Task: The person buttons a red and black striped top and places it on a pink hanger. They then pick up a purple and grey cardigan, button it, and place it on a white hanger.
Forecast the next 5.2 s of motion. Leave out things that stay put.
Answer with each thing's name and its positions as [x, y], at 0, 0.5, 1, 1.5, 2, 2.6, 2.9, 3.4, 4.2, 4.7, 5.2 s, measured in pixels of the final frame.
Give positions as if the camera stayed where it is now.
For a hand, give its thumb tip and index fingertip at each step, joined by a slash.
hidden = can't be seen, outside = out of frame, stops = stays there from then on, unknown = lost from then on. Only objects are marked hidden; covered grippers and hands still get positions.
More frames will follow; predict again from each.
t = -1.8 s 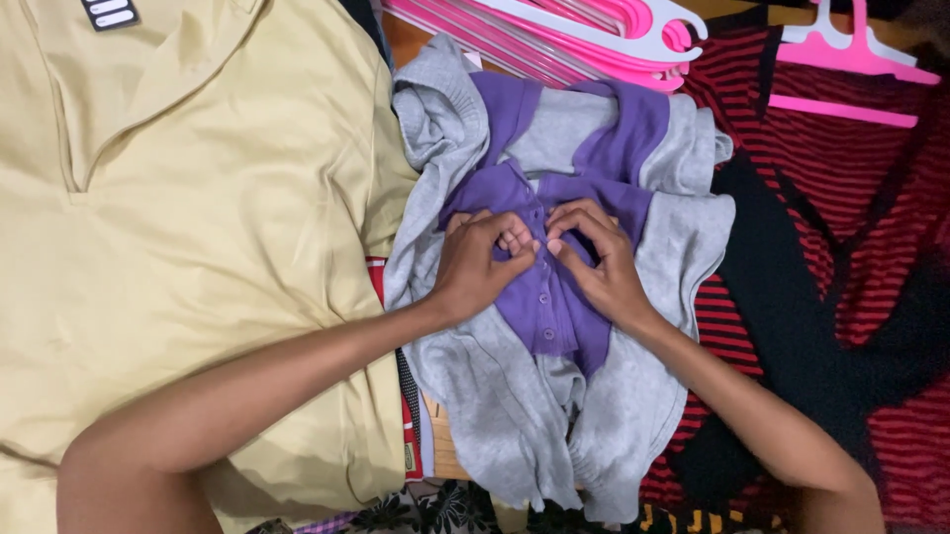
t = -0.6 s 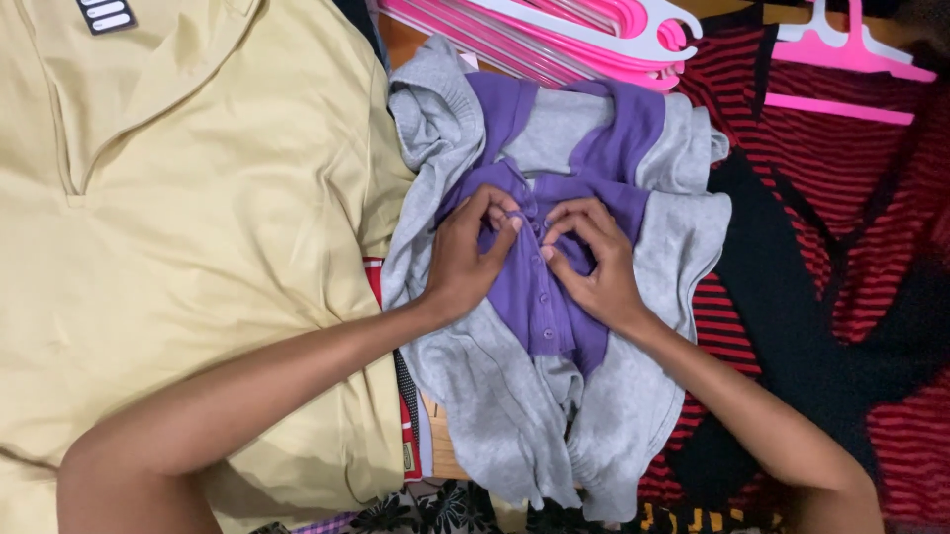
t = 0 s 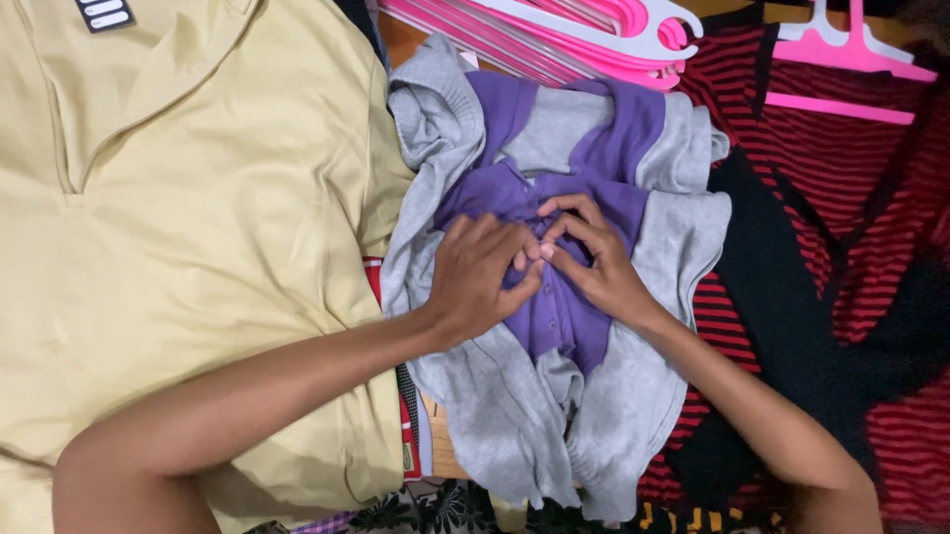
left hand: [545, 268]/[532, 261] [540, 258]/[522, 260] [535, 260]/[522, 263] [537, 262]/[521, 267] [532, 263]/[520, 266] [530, 259]/[533, 235] [523, 248]/[525, 238] [510, 218]/[506, 193] [536, 258]/[531, 264] stops

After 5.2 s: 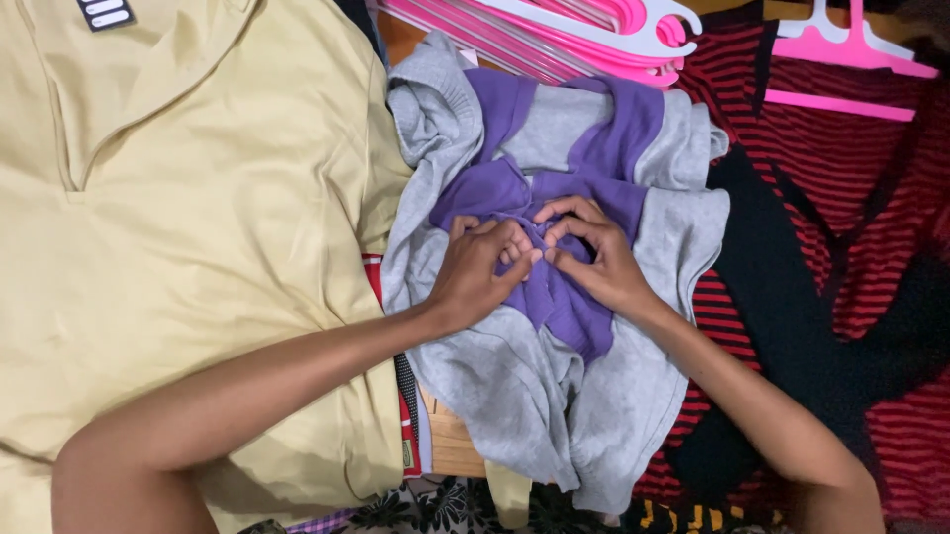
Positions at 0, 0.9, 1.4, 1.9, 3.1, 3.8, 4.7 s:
left hand: [535, 257]/[526, 262] [536, 259]/[532, 250] [520, 233]/[517, 229] [517, 228]/[510, 207] [538, 253]/[533, 258] [540, 255]/[528, 265] [537, 261]/[535, 248]

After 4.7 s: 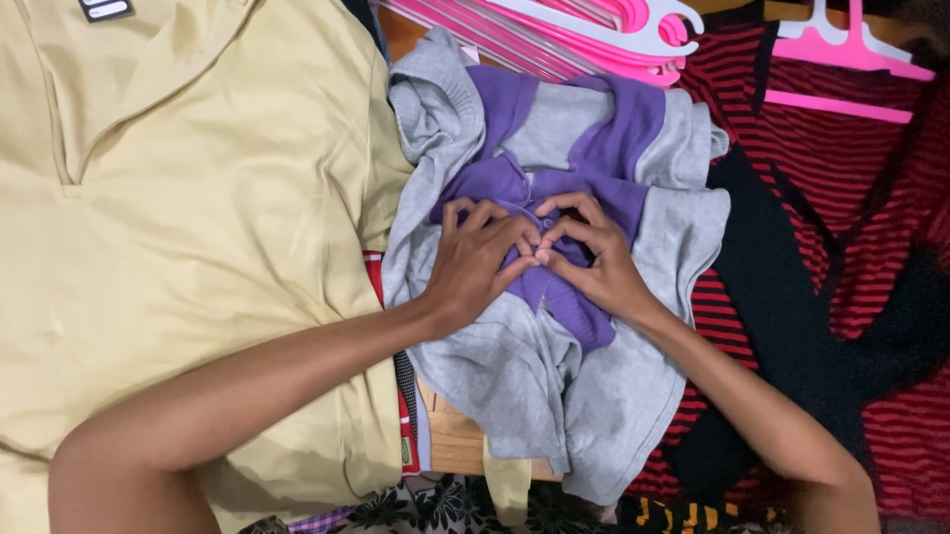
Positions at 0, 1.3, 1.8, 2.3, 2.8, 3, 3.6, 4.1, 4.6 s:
purple and grey cardigan: [548, 280] [547, 279] [543, 291] [552, 303] [548, 309] [547, 327] [559, 354] [544, 315] [546, 329]
left hand: [537, 260]/[536, 247] [516, 247]/[520, 253] [493, 297]/[522, 298] [516, 427]/[514, 348] [489, 376]/[515, 356] [500, 371]/[530, 355] [535, 347]/[541, 307] [505, 229]/[496, 202] [530, 225]/[536, 192]
right hand: [535, 252]/[543, 250] [562, 244]/[541, 239] [550, 270]/[557, 262] [661, 266]/[658, 259] [660, 330]/[661, 300] [687, 349]/[685, 348] [635, 335]/[611, 331] [580, 195]/[584, 201] [602, 222]/[601, 215]

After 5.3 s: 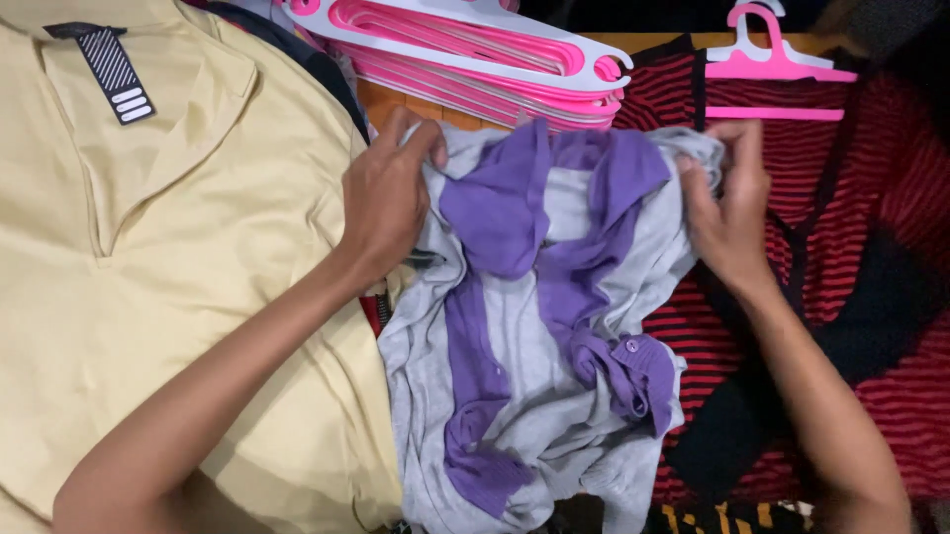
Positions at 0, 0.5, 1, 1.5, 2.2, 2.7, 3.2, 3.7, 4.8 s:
white plastic hanger: [457, 33] [457, 33] [447, 27] [438, 24] [505, 65] [455, 126] [478, 87] [617, 137] [608, 167]
left hand: [419, 158]/[434, 160] [427, 193]/[423, 196] [500, 216]/[480, 184] [502, 228]/[481, 210] [480, 217]/[476, 207] [482, 218]/[486, 206] [467, 218]/[476, 209] [466, 191]/[475, 174] [496, 212]/[548, 136]
right hand: [688, 158]/[708, 134] [638, 190]/[649, 180] [582, 89]/[579, 59] [584, 62]/[574, 48] [639, 118]/[626, 101] [600, 155]/[579, 157] [637, 139]/[615, 130] [724, 155]/[752, 145] [697, 169]/[727, 160]

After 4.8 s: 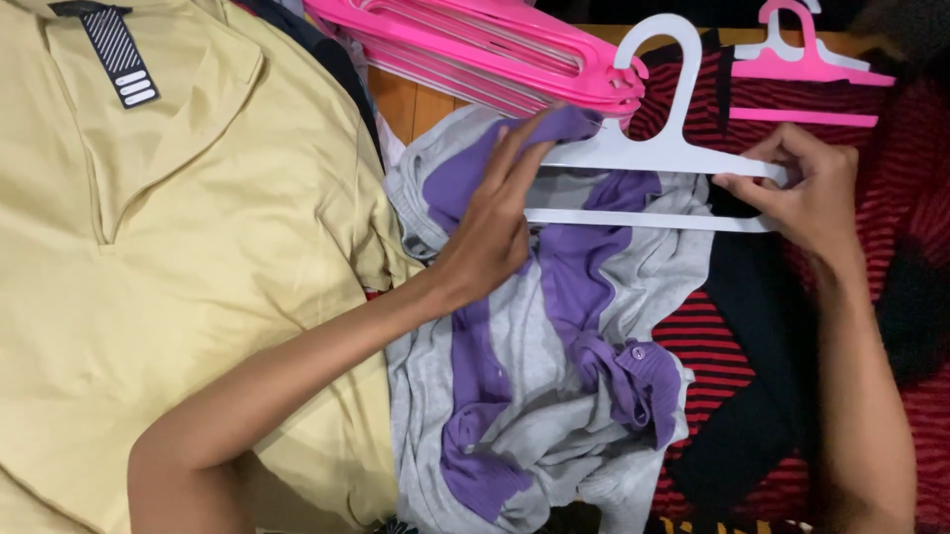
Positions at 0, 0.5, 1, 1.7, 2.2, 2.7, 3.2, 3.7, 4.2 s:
left hand: [504, 214]/[562, 139] [523, 245]/[591, 184] [508, 171]/[476, 140] [551, 208]/[545, 216] [534, 176]/[524, 165] [529, 152]/[505, 161] [474, 122]/[482, 86] [457, 120]/[450, 135] [447, 131]/[435, 147]
right hand: [718, 176]/[750, 168] [688, 174]/[725, 172] [701, 175]/[730, 170] [696, 181]/[725, 182] [691, 182]/[722, 178] [664, 191]/[696, 187] [700, 175]/[733, 180] stops

